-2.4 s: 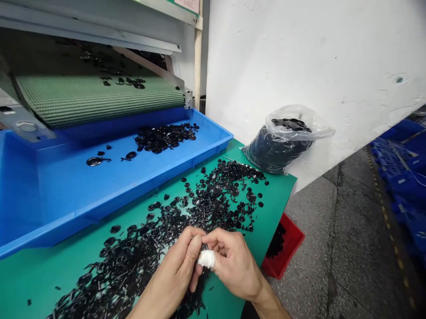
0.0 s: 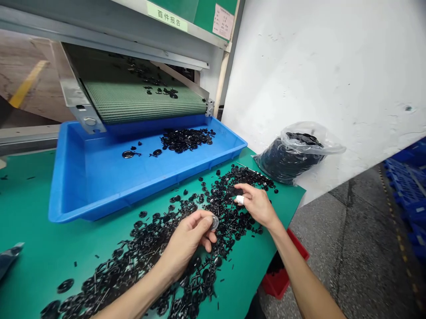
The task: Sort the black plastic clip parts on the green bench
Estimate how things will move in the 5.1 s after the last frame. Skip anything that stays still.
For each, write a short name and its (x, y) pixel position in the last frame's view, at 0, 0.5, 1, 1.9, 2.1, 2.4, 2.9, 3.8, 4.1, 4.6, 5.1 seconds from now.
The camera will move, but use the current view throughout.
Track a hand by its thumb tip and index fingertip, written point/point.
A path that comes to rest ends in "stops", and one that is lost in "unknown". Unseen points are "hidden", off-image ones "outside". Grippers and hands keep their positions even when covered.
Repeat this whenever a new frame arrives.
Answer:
black plastic disc: hidden hidden hidden (220, 230) (221, 238) (221, 238) (211, 225) hidden hidden hidden hidden
black plastic disc: hidden hidden hidden hidden hidden hidden hidden (221, 232) (220, 230) (215, 218) hidden
left hand: (215, 215)/(216, 223) (220, 218)/(214, 236) (213, 213)/(215, 222) (221, 224)/(217, 239) (222, 229)/(214, 246) (222, 231)/(211, 250) (217, 212)/(217, 215) (222, 220)/(216, 239) (222, 222)/(219, 247) (213, 211)/(213, 227) (210, 211)/(211, 213)
right hand: (244, 198)/(232, 186) (222, 229)/(207, 222) (239, 193)/(227, 188) (228, 234)/(223, 232) (230, 244)/(221, 236) (225, 246)/(222, 240) (235, 189)/(224, 186) (228, 238)/(217, 232) (223, 230)/(219, 230) (237, 202)/(227, 196) (237, 196)/(229, 198)

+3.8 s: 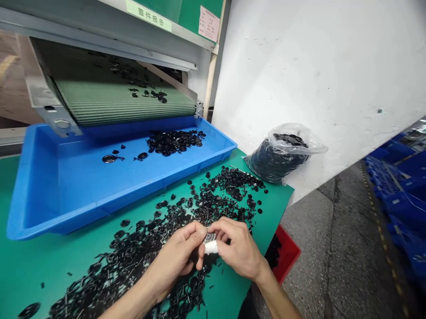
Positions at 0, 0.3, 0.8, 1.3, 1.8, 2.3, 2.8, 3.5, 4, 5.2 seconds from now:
handful of black plastic discs: hidden hidden hidden (184, 239) (191, 243) hidden hidden (191, 238) (194, 244) hidden
black plastic disc: (210, 237) (208, 235) (203, 223) hidden hidden hidden hidden hidden hidden hidden
left hand: (210, 225)/(204, 245) (211, 227)/(208, 253) (202, 216)/(202, 233) (198, 216)/(200, 218) (205, 218)/(197, 237) (203, 221)/(198, 245) (205, 220)/(203, 241) (203, 214)/(205, 219) (209, 219)/(207, 220) unknown
right hand: (218, 242)/(206, 237) (212, 235)/(208, 235) (228, 204)/(218, 199) (228, 199)/(219, 201) (212, 229)/(202, 220) (203, 231)/(194, 215) (219, 227)/(205, 224) (244, 201)/(235, 193) (243, 199)/(236, 200) (247, 202)/(236, 199)

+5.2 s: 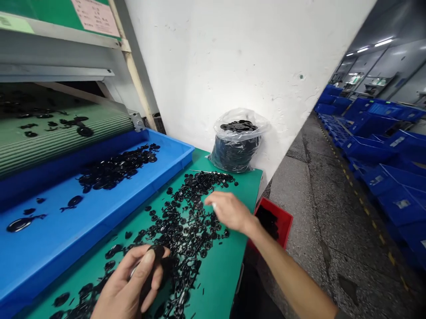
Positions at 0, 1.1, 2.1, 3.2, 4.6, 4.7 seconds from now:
handful of black plastic discs: hidden (156, 298) (152, 281) hidden (147, 292) (142, 291)
right hand: (217, 206)/(205, 207) (186, 246)/(173, 244) (205, 204)/(201, 204) (178, 254)/(172, 257) (200, 200)/(188, 197) (199, 201)/(186, 195)

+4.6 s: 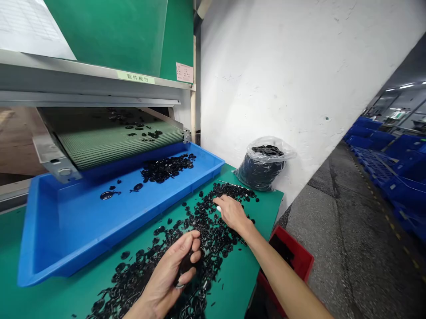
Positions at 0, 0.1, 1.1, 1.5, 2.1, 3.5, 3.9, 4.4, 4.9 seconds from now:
black plastic disc: hidden hidden hidden (204, 244) (206, 245) (198, 247) (196, 238) hidden hidden
black plastic disc: hidden hidden hidden hidden hidden hidden hidden (218, 213) (203, 246)
left hand: (195, 235)/(198, 232) (192, 234)/(197, 233) (201, 235)/(204, 240) (202, 239)/(200, 259) (204, 238)/(205, 247) (200, 239)/(199, 259) (196, 234)/(200, 234) (199, 235)/(201, 239) (204, 238)/(203, 243)
right hand: (224, 207)/(214, 202) (223, 207)/(213, 200) (225, 216)/(214, 213) (208, 252)/(197, 241) (218, 231)/(206, 230) (206, 248)/(193, 244) (228, 208)/(217, 207) (221, 213)/(214, 210) (212, 254)/(206, 250)

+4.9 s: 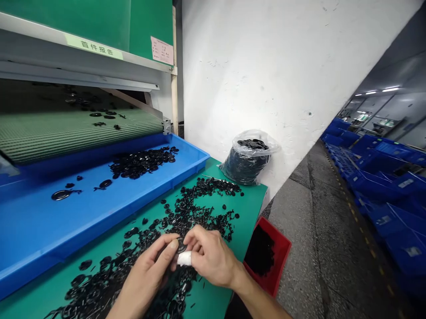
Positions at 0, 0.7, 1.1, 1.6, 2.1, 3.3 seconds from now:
handful of black plastic discs: hidden hidden (171, 261) (159, 265) (160, 272) hidden
black plastic disc: (181, 247) (188, 254) (179, 245) (174, 241) hidden hidden
black plastic disc: hidden hidden hidden hidden (201, 217) (186, 256)
left hand: (183, 239)/(182, 244) (190, 245)/(187, 266) (180, 234)/(182, 252) (169, 235)/(176, 230) (178, 237)/(179, 244) (183, 244)/(180, 268)
right hand: (192, 254)/(185, 251) (198, 253)/(183, 253) (194, 221)/(188, 226) (215, 192)/(207, 189) (197, 225)/(197, 215) (193, 242)/(179, 248)

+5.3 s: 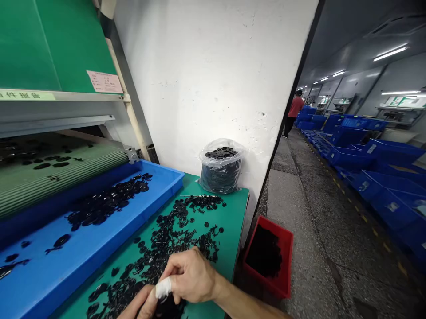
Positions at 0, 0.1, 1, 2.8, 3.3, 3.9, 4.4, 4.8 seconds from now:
right hand: (156, 288)/(158, 288) (159, 278)/(159, 281) outside (178, 271)/(160, 265) (202, 241)/(191, 232) (179, 210)/(174, 209) (193, 215)/(182, 217) (197, 220)/(180, 217)

